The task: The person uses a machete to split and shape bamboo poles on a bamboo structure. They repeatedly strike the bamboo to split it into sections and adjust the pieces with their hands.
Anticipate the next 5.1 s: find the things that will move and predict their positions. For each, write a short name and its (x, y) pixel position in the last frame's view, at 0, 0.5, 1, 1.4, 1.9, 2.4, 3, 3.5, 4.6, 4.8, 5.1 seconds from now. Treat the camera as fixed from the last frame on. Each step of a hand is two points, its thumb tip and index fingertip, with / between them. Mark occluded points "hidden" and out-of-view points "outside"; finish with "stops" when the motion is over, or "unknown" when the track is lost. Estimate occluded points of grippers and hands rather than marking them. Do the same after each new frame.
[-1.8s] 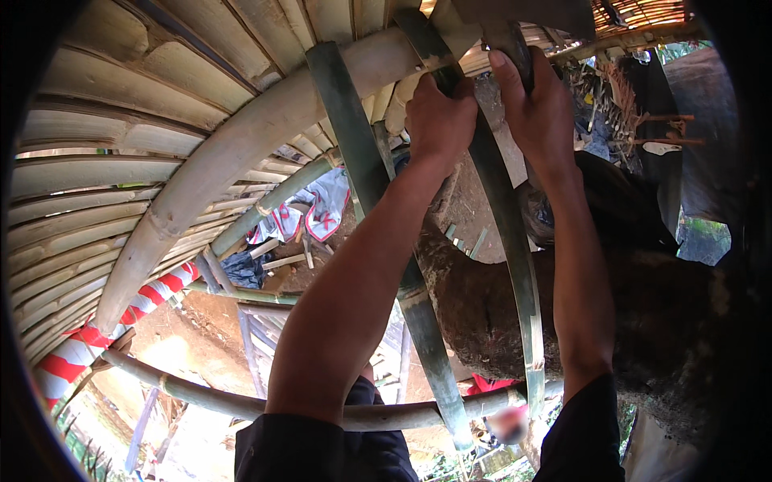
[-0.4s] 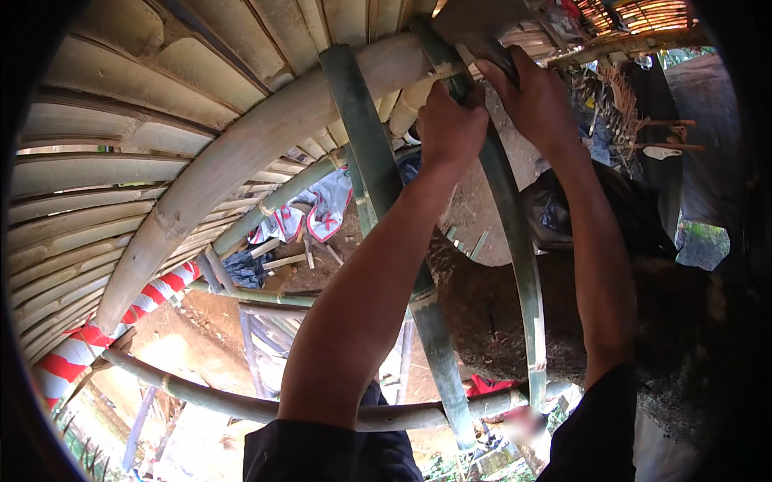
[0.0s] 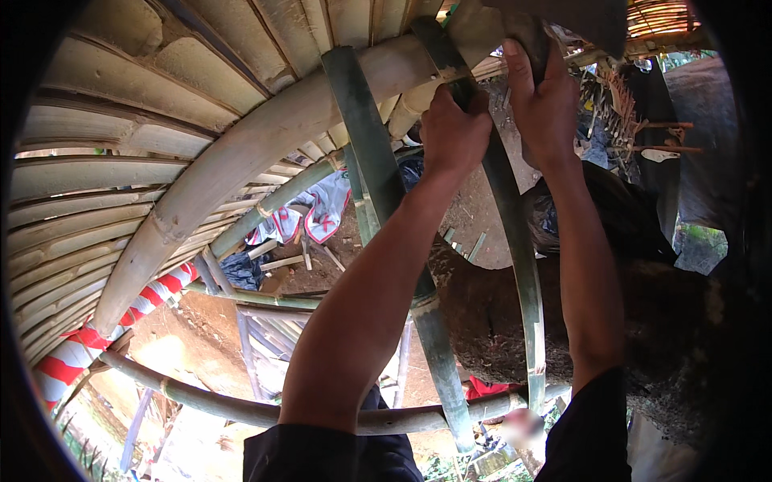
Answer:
hatchet with wooden handle: (526, 27) (483, 39) (487, 37) (499, 28) (577, 344) (450, 472) (485, 448) (515, 435) (534, 422) stops
green split bamboo slat: (391, 217) (391, 217) (391, 217) (391, 217) (391, 217) (391, 217) (426, 342) (479, 349) (506, 345) stops
left hand: (483, 98)/(464, 96) (483, 99)/(464, 98) (487, 102)/(467, 99) (483, 98)/(464, 95) (482, 82)/(481, 78) (521, 309)/(530, 254) (407, 274)/(405, 262) (471, 261)/(467, 252) (474, 227)/(468, 218) (474, 227)/(469, 219) (464, 216)/(459, 203)
right hand: (491, 54)/(516, 60) (485, 63)/(513, 67) (481, 58)/(512, 59) (480, 51)/(512, 58) (576, 353)/(575, 323) (423, 478)/(430, 477) (464, 448)/(470, 440) (496, 435)/(497, 431) (518, 421)/(518, 416) stops

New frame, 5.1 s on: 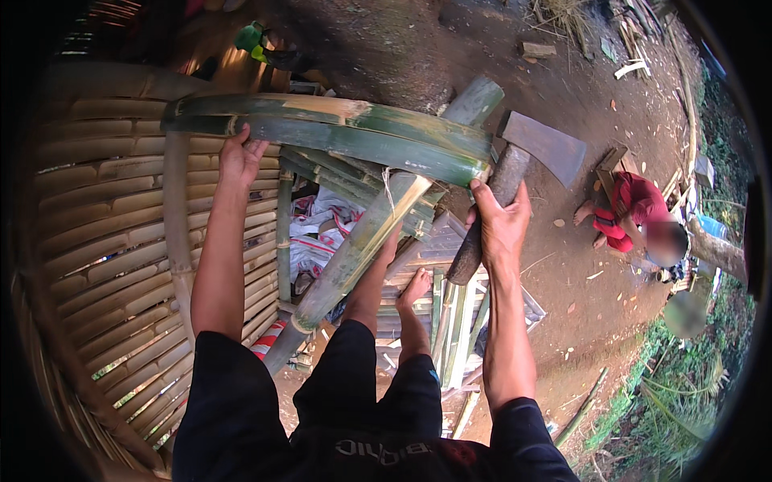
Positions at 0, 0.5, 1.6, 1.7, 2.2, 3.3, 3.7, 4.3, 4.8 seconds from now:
hatchet with wooden handle: (516, 161) (511, 162) (520, 408) (518, 408) (530, 400) (490, 407) (480, 408) (523, 374) (495, 305)
green split bamboo slat: (340, 140) (339, 142) (305, 146) (305, 146) (305, 146) (305, 146) (305, 146) (305, 146) (320, 136)
left hand: (245, 127)/(247, 124) (244, 127)/(246, 124) (318, 389)/(322, 381) (328, 386)/(332, 378) (384, 361)/(385, 354) (280, 363)/(279, 356) (256, 416)/(258, 406) (303, 373)/(299, 346) (419, 146)/(417, 141)
right hand: (475, 178)/(490, 175) (471, 181)/(484, 177) (496, 419)/(502, 418) (498, 417)/(504, 416) (507, 413)/(516, 410) (437, 445)/(441, 443) (466, 421)/(473, 417) (501, 400)/(511, 385) (474, 340)/(485, 326)

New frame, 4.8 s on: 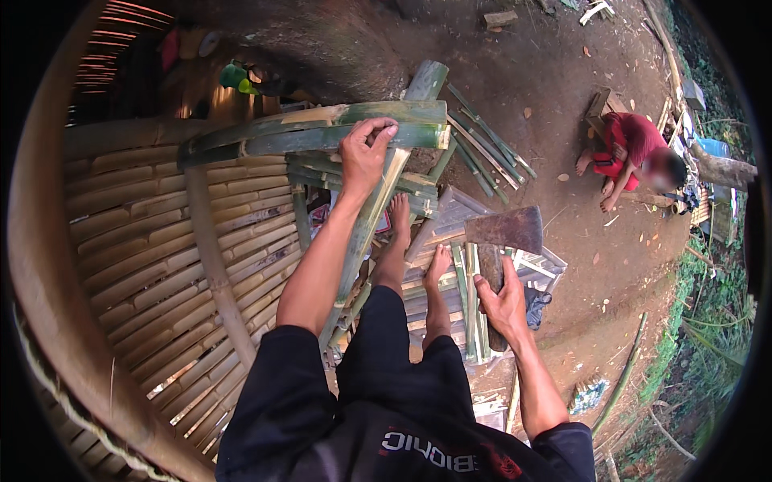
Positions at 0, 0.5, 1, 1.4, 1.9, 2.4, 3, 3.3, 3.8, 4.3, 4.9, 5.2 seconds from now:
hatchet with wooden handle: (492, 243) (466, 175) (418, 122) (437, 117) (465, 114) stops
green split bamboo slat: (316, 140) (316, 139) (309, 141) (307, 141) (305, 142) (307, 140) (300, 141) (300, 142) (315, 142) (321, 139) (316, 141) (314, 141)
left hand: (392, 127)/(391, 124) (396, 128)/(396, 123) (396, 132)/(396, 126) (399, 132)/(401, 123) (366, 143)/(361, 127) (368, 144)/(363, 127) (369, 144)/(364, 126) (367, 141)/(362, 125) (253, 145)/(254, 142) stops
right hand: (481, 278)/(489, 264) (459, 208)/(475, 192) (431, 158)/(443, 140) (443, 155)/(457, 139) (448, 138)/(461, 132) stops

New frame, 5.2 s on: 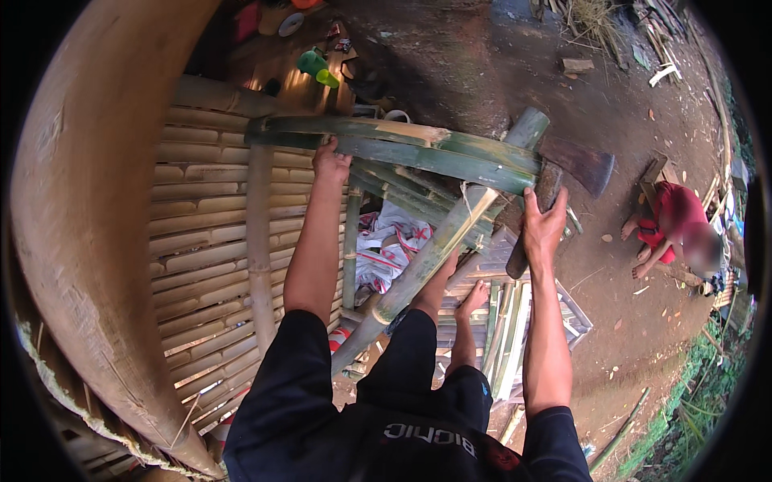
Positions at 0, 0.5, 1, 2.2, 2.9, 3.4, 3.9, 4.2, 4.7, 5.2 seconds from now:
hatchet with wooden handle: (555, 172) (555, 173) (554, 172) (553, 173) (556, 174) (556, 173) (552, 174) (521, 175) (539, 179) (521, 166)
left hand: (328, 138)/(329, 135) (330, 138)/(329, 135) (327, 141)/(322, 136) (346, 159)/(331, 117) (454, 191)/(443, 160) (433, 158)/(433, 159) stops
right hand: (530, 190)/(544, 186) (531, 189)/(545, 183) (531, 187)/(545, 184) (530, 187)/(544, 186) (533, 187)/(547, 183) (529, 186)/(544, 183) (534, 207)/(552, 193) (519, 210)/(536, 196) stops

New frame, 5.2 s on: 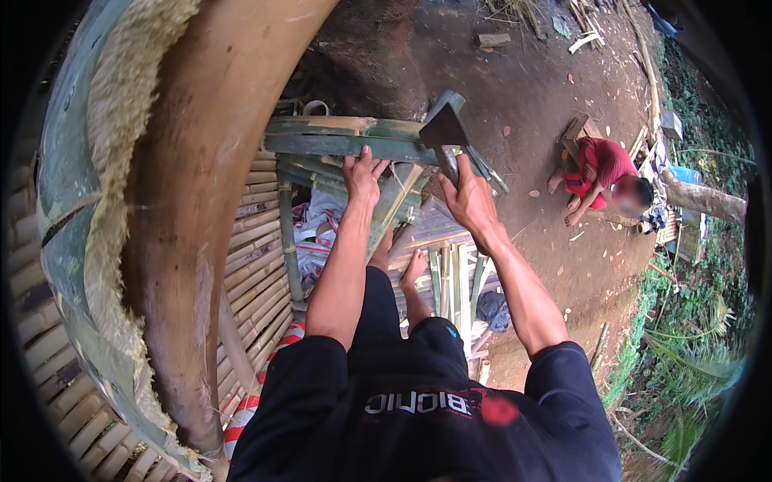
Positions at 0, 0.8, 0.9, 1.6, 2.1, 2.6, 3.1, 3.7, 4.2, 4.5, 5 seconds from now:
hatchet with wooden handle: (444, 145) (441, 155) (441, 157) (504, 258) (505, 286) (504, 306) (507, 337) (514, 318) (506, 331) (508, 324) (504, 319)
green split bamboo slat: (338, 146) (337, 147) (331, 148) (325, 161) stops
left hand: (366, 148)/(363, 141) (366, 149)/(364, 141) (365, 149)/(363, 142) (366, 266)/(366, 266) (356, 345)/(362, 338) (343, 367)/(348, 363) (382, 338)/(383, 332) (379, 313)/(378, 308) (373, 306)/(373, 301) stops
right hand: (443, 181)/(458, 163) (430, 182)/(446, 159) (429, 181)/(447, 159) (498, 282)/(511, 264) (489, 377)/(493, 371) (496, 326)/(498, 316) (510, 357)/(511, 350) (510, 339)/(512, 329) (505, 350)/(507, 343) (508, 345)/(508, 337) (504, 340)/(507, 332)

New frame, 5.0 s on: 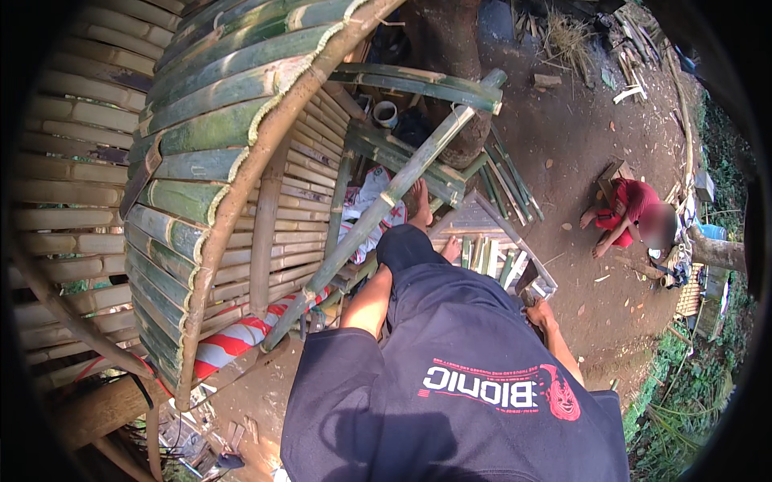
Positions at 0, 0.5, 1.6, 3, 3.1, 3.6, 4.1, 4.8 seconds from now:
hatchet with wooden handle: (527, 289) (522, 298) (500, 235) (360, 62) (343, 61) (310, 62) (303, 58) (312, 63)
green split bamboo slat: (404, 84) (404, 84) (404, 84) (367, 74) (366, 75) (334, 72) (323, 72) (323, 73)
left hand: (411, 239)/(411, 237) (367, 309)/(368, 307) (369, 185)/(369, 183) (292, 70)/(291, 68) (293, 70)/(291, 69) (296, 69)/(293, 67) (298, 70)/(297, 67) (296, 78)/(288, 74)
right hand: (526, 310)/(528, 305) (520, 316)/(521, 313) (493, 252)/(495, 247) (350, 63)/(360, 50) (336, 66)/(342, 51) (303, 69)/(309, 61) (302, 67)/(308, 58) (308, 69)/(316, 66)

